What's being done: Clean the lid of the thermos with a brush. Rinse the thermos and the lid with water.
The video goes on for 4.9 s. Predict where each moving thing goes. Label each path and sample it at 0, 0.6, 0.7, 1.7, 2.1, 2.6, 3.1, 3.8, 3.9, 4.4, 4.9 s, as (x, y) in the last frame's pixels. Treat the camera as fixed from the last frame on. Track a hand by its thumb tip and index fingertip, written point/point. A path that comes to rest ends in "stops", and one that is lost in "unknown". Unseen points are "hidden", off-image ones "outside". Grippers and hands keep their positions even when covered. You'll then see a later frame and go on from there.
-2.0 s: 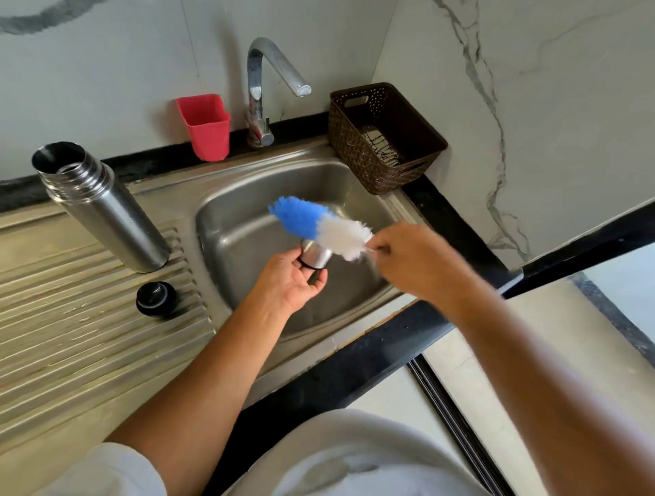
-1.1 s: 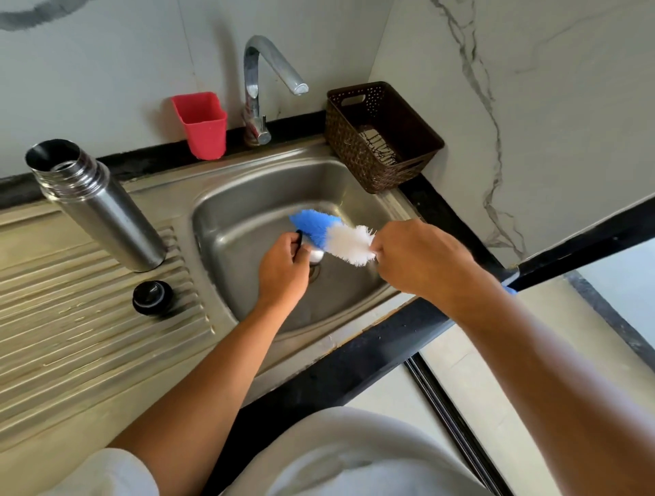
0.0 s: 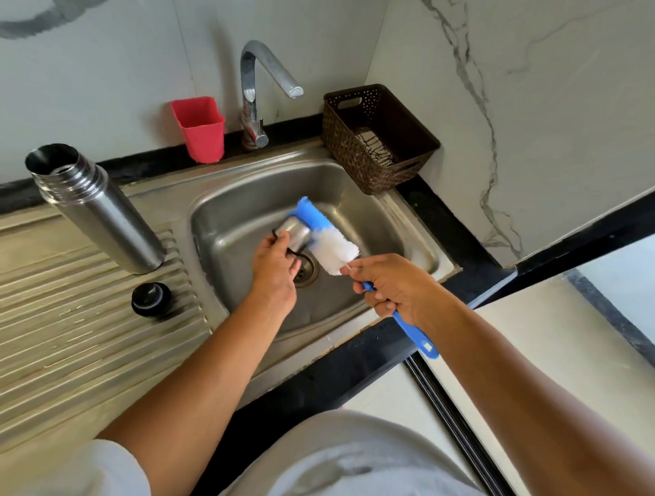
blue and white bottle brush: (336, 253) (324, 250) (323, 235) (286, 234) (283, 180) (238, 79) (215, 90) (201, 90) (209, 78) stops
steel cup lid with black interior: (293, 234) (294, 263) (320, 263) (181, 313) (170, 317) stops
stainless steel thermos bottle: (101, 213) (101, 213) (101, 213) (101, 213) (101, 213) (101, 213) (101, 213) (101, 213) (101, 213) (119, 217) (284, 190)
left hand: (293, 233)/(293, 229) (269, 225)/(299, 242) (300, 230)/(317, 240) (197, 307)/(182, 297) (231, 192)/(229, 187) (206, 127)/(195, 124) (211, 131)/(198, 126) (193, 151)/(200, 141) (175, 177)/(185, 178) (55, 193)/(69, 198) (259, 149)/(262, 153)
right hand: (352, 274)/(345, 277) (363, 277)/(350, 269) (356, 260)/(347, 251) (314, 256)/(302, 256) (311, 189)/(297, 179) (252, 44)/(242, 38) (220, 44)/(216, 43) (201, 107)/(178, 84) (190, 150)/(170, 116) (83, 224)/(89, 169) (270, 181)/(275, 146)

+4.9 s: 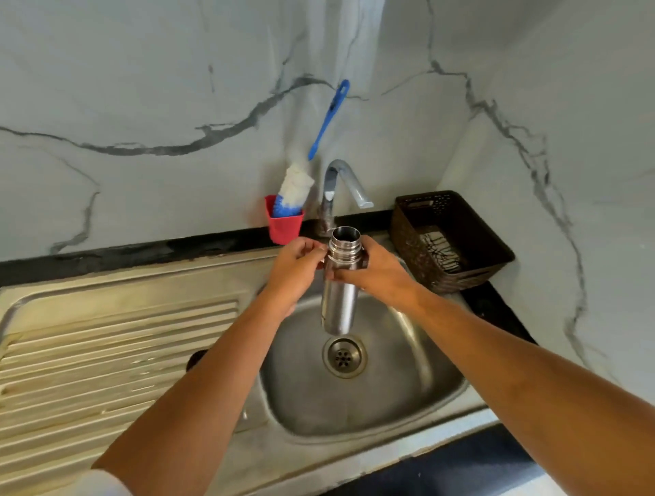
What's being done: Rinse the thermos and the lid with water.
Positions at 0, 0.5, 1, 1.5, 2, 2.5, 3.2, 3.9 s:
stainless steel thermos bottle: (341, 283) (352, 284) (343, 291) (357, 288) (362, 294) (360, 303) (360, 292) (356, 286)
left hand: (323, 247)/(326, 251) (321, 217)/(331, 217) (325, 254)/(329, 256) (358, 268)/(352, 253) (362, 226)/(359, 236) (363, 234)/(360, 244) (355, 224)/(354, 237) (362, 229)/(347, 228)
right hand: (327, 279)/(339, 245) (344, 280)/(351, 250) (338, 281)/(346, 253) (364, 242)/(348, 252) (362, 233)/(342, 262) (357, 239)/(335, 278) (366, 238)/(344, 273) (366, 250)/(348, 269)

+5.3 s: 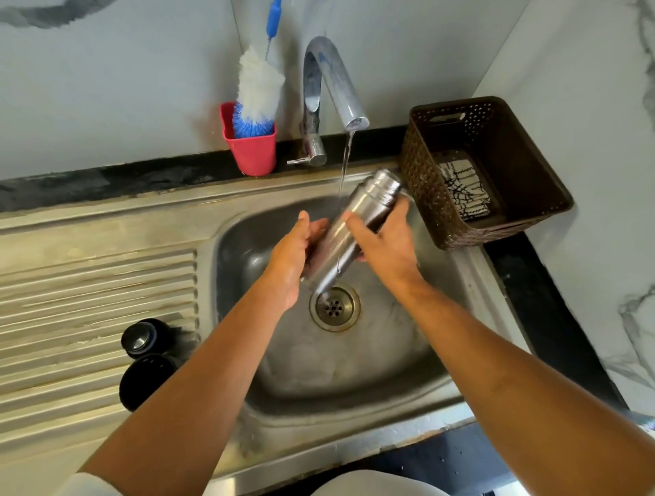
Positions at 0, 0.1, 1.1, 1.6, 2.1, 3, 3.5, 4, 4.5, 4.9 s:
stainless steel thermos bottle: (348, 233) (331, 264) (333, 291) (349, 236) (362, 240) (375, 253) (356, 244) (352, 218) (349, 237) (354, 245)
left hand: (304, 215)/(331, 225) (307, 216)/(334, 232) (341, 241)/(347, 250) (358, 207)/(359, 209) (368, 180)/(363, 180) (394, 195)/(369, 188) (346, 158)/(354, 164) (352, 176)/(340, 141) (335, 156)/(311, 137) (341, 169)/(324, 171)
right hand: (343, 218)/(375, 199) (329, 249)/(351, 225) (339, 246)/(341, 256) (359, 226)/(340, 261) (383, 186)/(353, 216) (382, 187)/(369, 207) (379, 168)/(336, 192) (368, 179)/(341, 197) (349, 191)/(322, 229) (359, 196)/(320, 255)

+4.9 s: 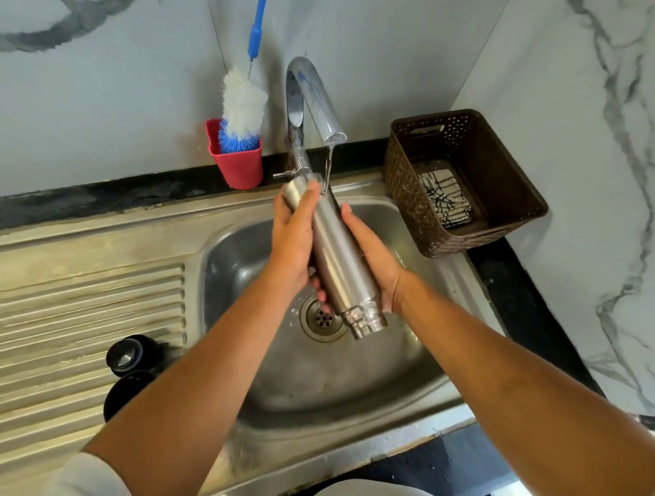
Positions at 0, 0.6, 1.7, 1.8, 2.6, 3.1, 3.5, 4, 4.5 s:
stainless steel thermos bottle: (336, 256) (340, 240) (327, 259) (333, 257) (339, 253) (333, 256) (338, 265) (338, 260) (335, 245)
left hand: (320, 183)/(306, 185) (344, 240)/(331, 197) (287, 172)/(298, 183) (312, 196)/(299, 176) (335, 198)/(312, 183) (321, 175)/(312, 176) (316, 180)/(315, 181) (332, 207)/(296, 189) (353, 226)/(345, 189)
right hand: (338, 209)/(303, 267) (346, 195)/(321, 214) (324, 216)/(317, 234) (335, 207)/(317, 225) (336, 199)/(311, 226) (335, 212)/(328, 226) (351, 214)/(313, 248) (343, 205)/(309, 235) (349, 203)/(313, 223)

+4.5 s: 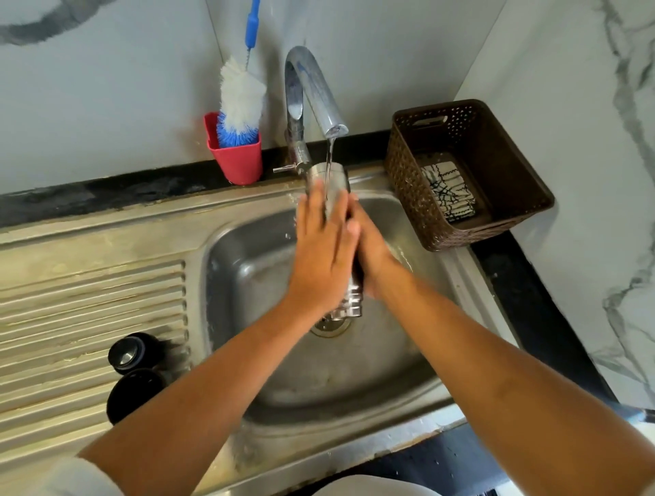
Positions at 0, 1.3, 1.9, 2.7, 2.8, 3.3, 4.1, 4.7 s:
stainless steel thermos bottle: (337, 240) (324, 239) (330, 247) (346, 259) (341, 263) (339, 251) (343, 271) (338, 258)
left hand: (355, 221)/(346, 183) (276, 223)/(283, 239) (317, 219)/(326, 215) (358, 195)/(337, 194) (358, 202)/(347, 192) (353, 189)/(331, 185) (357, 195)/(348, 188) (359, 196)/(341, 180)
right hand: (350, 197)/(314, 218) (359, 195)/(315, 229) (328, 204)/(318, 223) (317, 250)/(344, 240) (312, 266)/(326, 238) (314, 256)/(337, 238) (323, 273)/(316, 254) (308, 264)/(328, 236)

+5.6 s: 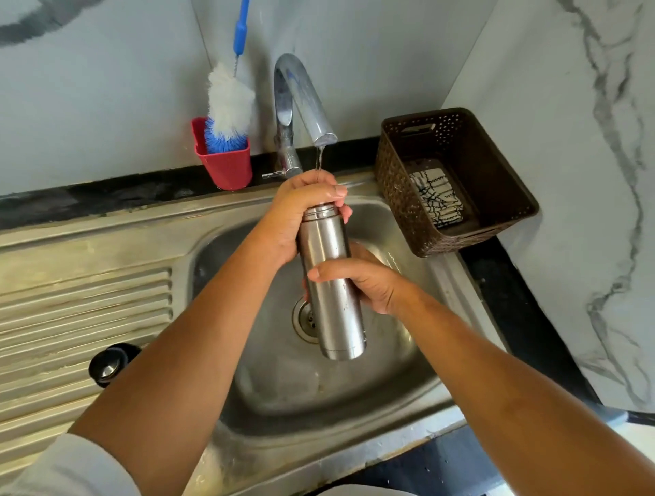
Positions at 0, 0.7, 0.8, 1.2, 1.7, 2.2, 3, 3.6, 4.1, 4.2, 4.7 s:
stainless steel thermos bottle: (332, 276) (327, 265) (329, 261) (330, 277) (329, 261) (331, 260) (336, 261) (309, 284) (307, 310) (326, 294) (329, 298)
left hand: (346, 196)/(334, 191) (353, 203)/(336, 189) (348, 200)/(321, 191) (348, 206)/(339, 199) (350, 211)/(341, 186) (347, 196)/(333, 185) (324, 164)/(321, 164) (311, 216)/(326, 231) (311, 248)/(326, 259) (313, 251)/(329, 262) (325, 269)/(335, 277)
right hand: (309, 281)/(307, 259) (303, 270)/(306, 253) (298, 269)/(313, 247) (309, 285)/(305, 263) (308, 273)/(306, 248) (303, 269)/(314, 241) (320, 198)/(296, 251) (302, 252)/(316, 247) (320, 275)/(332, 264) (335, 267)/(345, 265) (340, 267)/(346, 276)

